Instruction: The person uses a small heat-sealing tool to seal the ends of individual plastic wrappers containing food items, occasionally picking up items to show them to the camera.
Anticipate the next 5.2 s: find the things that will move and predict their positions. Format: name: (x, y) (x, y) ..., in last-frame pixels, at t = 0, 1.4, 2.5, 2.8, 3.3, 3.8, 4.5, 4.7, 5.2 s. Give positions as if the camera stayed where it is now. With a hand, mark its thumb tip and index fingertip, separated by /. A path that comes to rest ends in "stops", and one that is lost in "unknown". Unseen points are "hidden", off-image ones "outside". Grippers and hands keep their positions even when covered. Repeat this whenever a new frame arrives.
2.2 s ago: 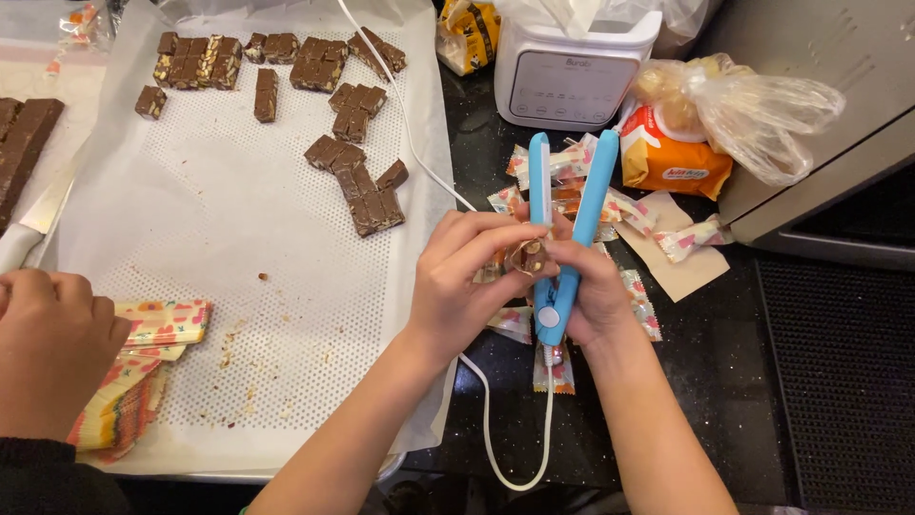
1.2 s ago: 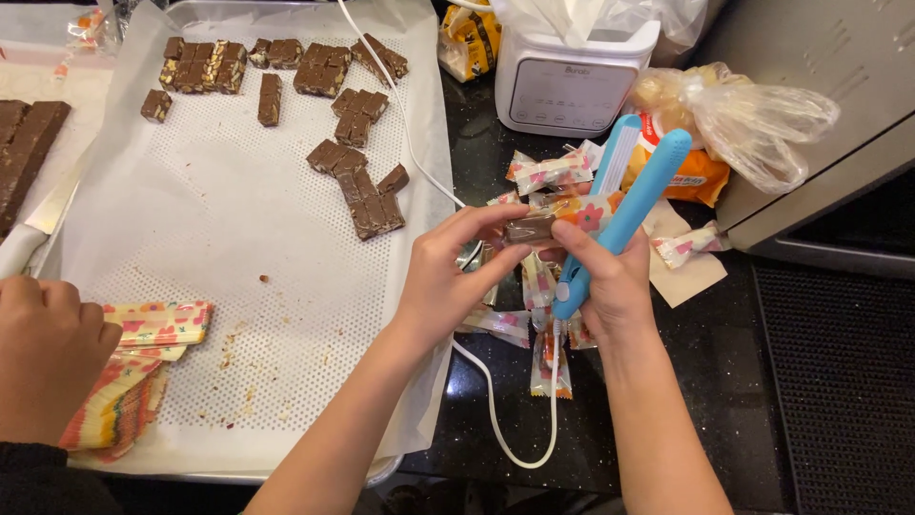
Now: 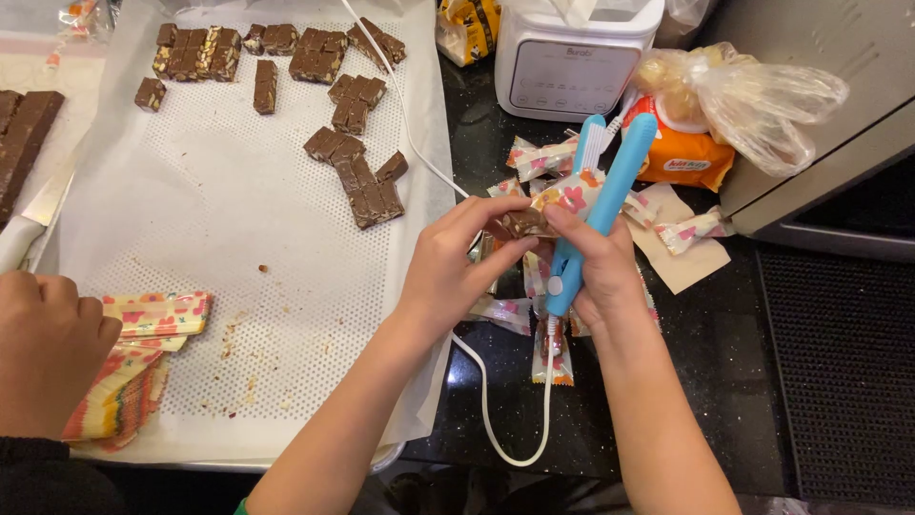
blue heat sealer: (595, 222) (654, 214) (692, 212) (681, 209) (659, 206) (630, 204) (602, 204) stops
oblong chocolate nougat piece: (523, 223) (547, 221) (508, 198) (502, 198) (387, 141) (354, 153) (403, 192) (421, 203) (401, 178)
empty floral wrapper: (569, 197) (621, 188) (653, 184) (641, 183) (628, 185) (598, 186) (562, 188) stops
left hand: (529, 239)/(530, 200) (530, 244)/(521, 220) (496, 217)/(488, 199) (479, 209)/(491, 203) (374, 163)/(367, 146) (348, 174)/(331, 148) (376, 178)/(391, 167) (393, 182)/(421, 179) (367, 165)/(408, 178)
right hand: (537, 205)/(560, 200) (580, 199)/(618, 165) (645, 205)/(670, 179) (634, 206)/(657, 178) (627, 202)/(644, 185) (590, 196)/(608, 195) (562, 211)/(580, 184) stops

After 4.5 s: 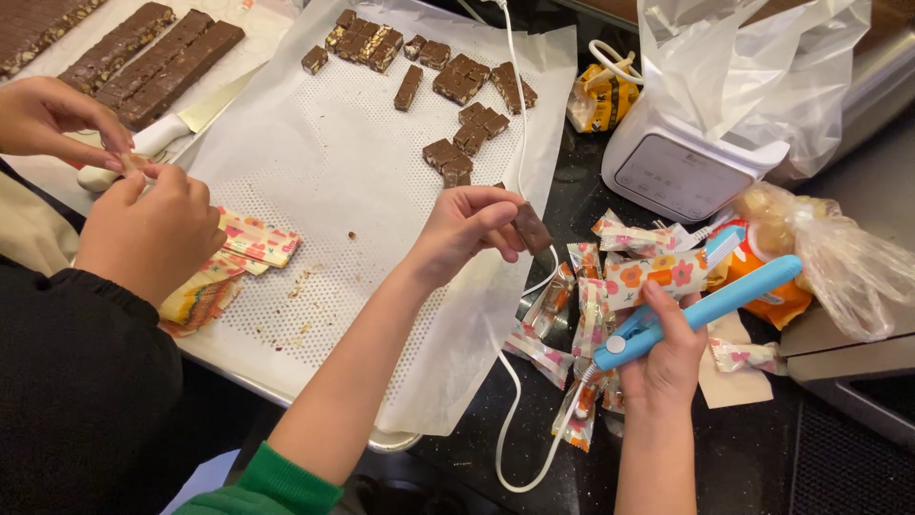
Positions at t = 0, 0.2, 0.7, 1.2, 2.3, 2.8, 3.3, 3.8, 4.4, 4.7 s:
blue heat sealer: (689, 305) (690, 303) (691, 304) (672, 316) (674, 309) (693, 315) (687, 317) (693, 312) (667, 307) (692, 307)
oblong chocolate nougat piece: (530, 227) (540, 242) (532, 215) (565, 226) (531, 240) (582, 218) hidden hidden hidden hidden
empty floral wrapper: (655, 276) (656, 278) (656, 279) (624, 327) (629, 316) (649, 307) (646, 305) (653, 294) (629, 272) (601, 245)
left hand: (516, 208)/(526, 203) (527, 216)/(546, 221) (510, 193)/(536, 217) (516, 246)/(526, 243) (534, 254)/(556, 231) (572, 231)/(565, 211) (479, 231)/(483, 238) (351, 96)/(377, 103) (598, 279)/(618, 278) (591, 243)/(593, 232)
right hand: (650, 296)/(672, 278) (649, 296)/(673, 278) (651, 297)/(675, 276) (617, 349)/(619, 282) (627, 335)/(630, 274) (648, 321)/(657, 271) (637, 321)/(646, 270) (646, 310)/(647, 272) (630, 298)/(641, 264) (660, 290)/(663, 267)

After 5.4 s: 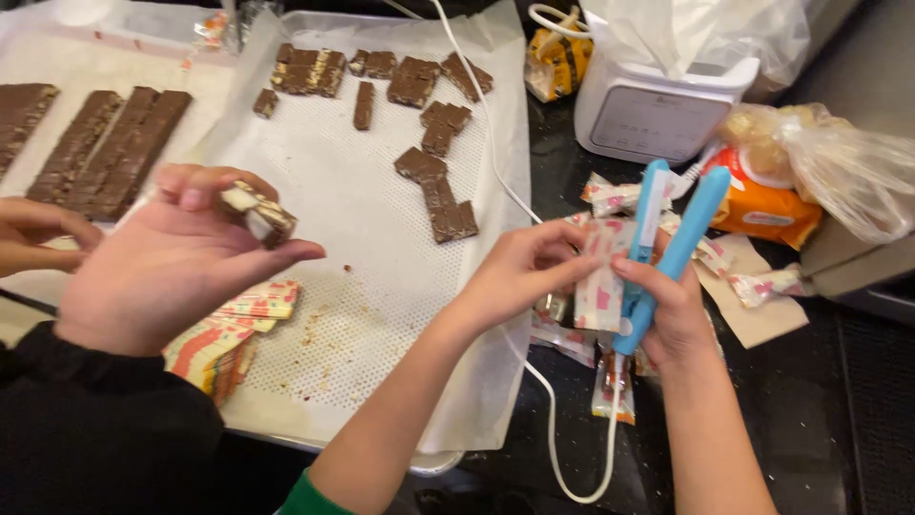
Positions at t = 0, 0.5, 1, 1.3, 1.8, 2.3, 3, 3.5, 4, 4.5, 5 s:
blue heat sealer: (659, 255) (638, 252) (651, 247) (653, 249) (653, 248) (674, 251) (644, 252) (659, 269) (705, 335) (838, 453) (776, 438)
empty floral wrapper: (603, 272) (616, 275) (566, 250) (552, 245) (562, 227) (546, 239) (534, 224) (455, 243) (399, 282) (418, 280) (410, 273)
left hand: (593, 266)/(594, 251) (599, 270)/(603, 239) (567, 235)/(571, 221) (561, 222)/(530, 257) (566, 237)/(557, 241) (554, 221)/(560, 222) (541, 213)/(530, 224) (461, 231)/(453, 231) (391, 254)/(395, 255) (415, 266)/(426, 259) (408, 261)/(419, 260)
right hand: (610, 264)/(622, 226) (615, 270)/(614, 230) (626, 254)/(636, 225) (628, 256)/(631, 219) (626, 257)/(631, 219) (625, 256)/(634, 224) (608, 252)/(607, 244) (636, 254)/(621, 245) (730, 306)/(663, 283) (822, 423)/(868, 457) (773, 401)/(846, 439)

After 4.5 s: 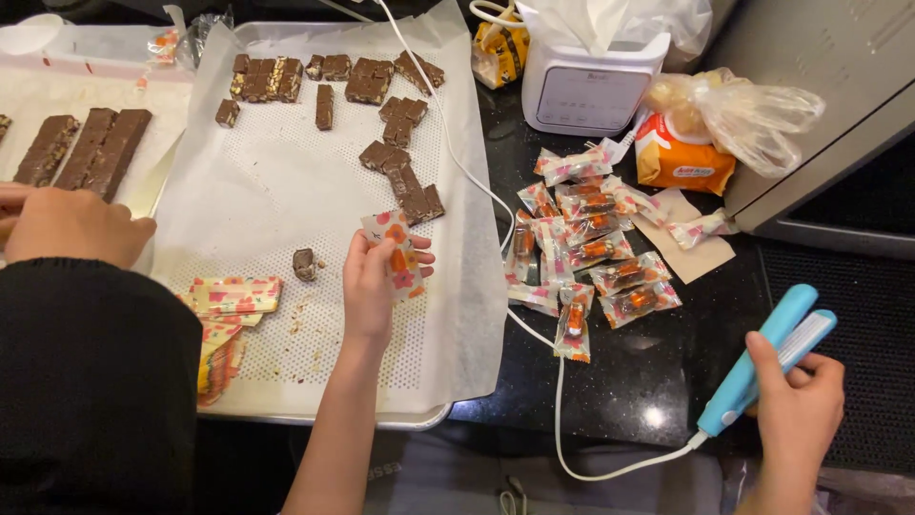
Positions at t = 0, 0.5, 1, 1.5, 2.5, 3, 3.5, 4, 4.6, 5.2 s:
blue heat sealer: (763, 358) (714, 353) (655, 357) (655, 357) (655, 357) (655, 357) (655, 357) (709, 355) (722, 325) (684, 278)
empty floral wrapper: (395, 255) (387, 249) (280, 334) (286, 334) (282, 344) (279, 345) (287, 338) (335, 320) (503, 223) (542, 235)
small chocolate nougat chunk: (305, 263) (305, 263) (305, 263) (312, 253) (371, 202) (367, 210) (324, 229) stops
left hand: (391, 241)/(400, 236) (383, 238)/(393, 236) (306, 314)/(291, 338) (298, 307)/(284, 325) (294, 317)/(284, 334) (291, 319)/(279, 334) (296, 315)/(286, 335) (329, 312)/(330, 324) (506, 209)/(504, 215) (560, 295)/(562, 255)
right hand: (753, 339)/(792, 363) (711, 326)/(774, 350) (414, 324)/(422, 292) (284, 279)/(307, 246) (366, 221)/(338, 191) (361, 227)/(325, 209) (296, 260)/(321, 208) (695, 331)/(759, 345) (764, 305)/(711, 272) (719, 263)/(676, 240)

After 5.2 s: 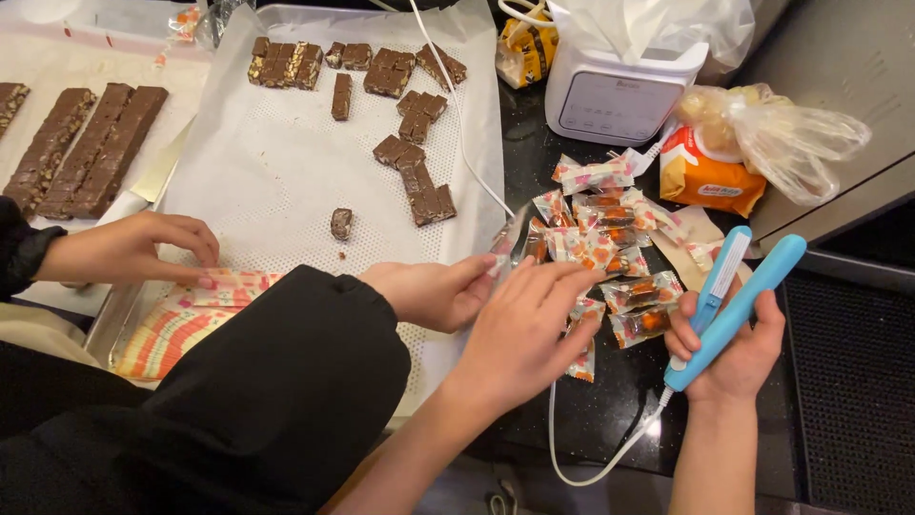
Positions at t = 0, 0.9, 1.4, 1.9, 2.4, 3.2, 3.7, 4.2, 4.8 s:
blue heat sealer: (729, 308) (734, 316) (731, 310) (644, 213) (646, 219) (681, 219) (618, 228) (604, 239) (622, 220)
nougat in floral wrapper: (503, 250) (503, 250) (524, 211) (584, 221) (590, 218) (571, 201) (567, 219) (562, 226) (577, 230)
left hand: (594, 317)/(599, 274) (358, 274)/(296, 250) (508, 226)/(507, 195) (568, 237)/(562, 208) (569, 216)/(564, 196) (556, 228)/(564, 194) (556, 239)/(556, 215) (568, 252)/(565, 223) (582, 242)/(567, 254)
right hand: (765, 291)/(717, 262) (775, 304)/(726, 264) (766, 295)/(720, 266) (597, 222)/(624, 197) (592, 223)/(617, 207) (628, 247)/(644, 170) (579, 261)/(602, 189) (573, 273)/(589, 197) (585, 250)/(616, 187)

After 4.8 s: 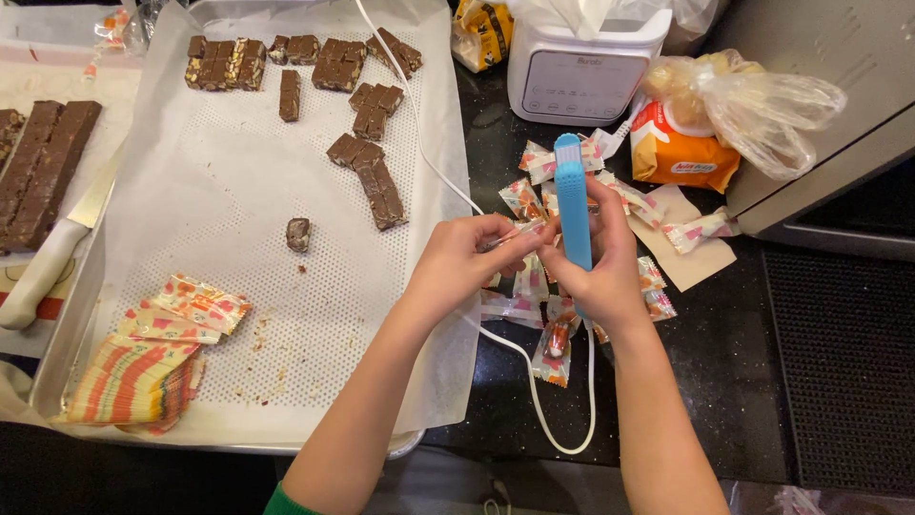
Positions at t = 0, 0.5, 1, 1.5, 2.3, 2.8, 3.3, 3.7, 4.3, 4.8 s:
blue heat sealer: (573, 217) (620, 208) (607, 212) (607, 214) (552, 263) (576, 247) (577, 246) (575, 244) (593, 232) (590, 233)
nougat in floral wrapper: (520, 236) (538, 232) (540, 231) (535, 233) (505, 252) (516, 232) (515, 229) (515, 228) (530, 207) (526, 206)
left hand: (537, 242)/(524, 254) (527, 223)/(534, 230) (538, 236)/(545, 239) (538, 225)/(539, 231) (513, 242)/(513, 245) (511, 233)/(507, 192) (513, 233)/(502, 191) (515, 232)/(501, 193) (506, 214)/(487, 187) (497, 210)/(477, 195)
right hand: (542, 248)/(570, 179) (566, 230)/(603, 185) (553, 233)/(587, 198) (553, 228)/(580, 208) (547, 235)/(521, 248) (573, 216)/(551, 235) (578, 210)/(554, 228) (578, 210)/(551, 225) (608, 194)/(574, 207) (604, 197)/(566, 204)

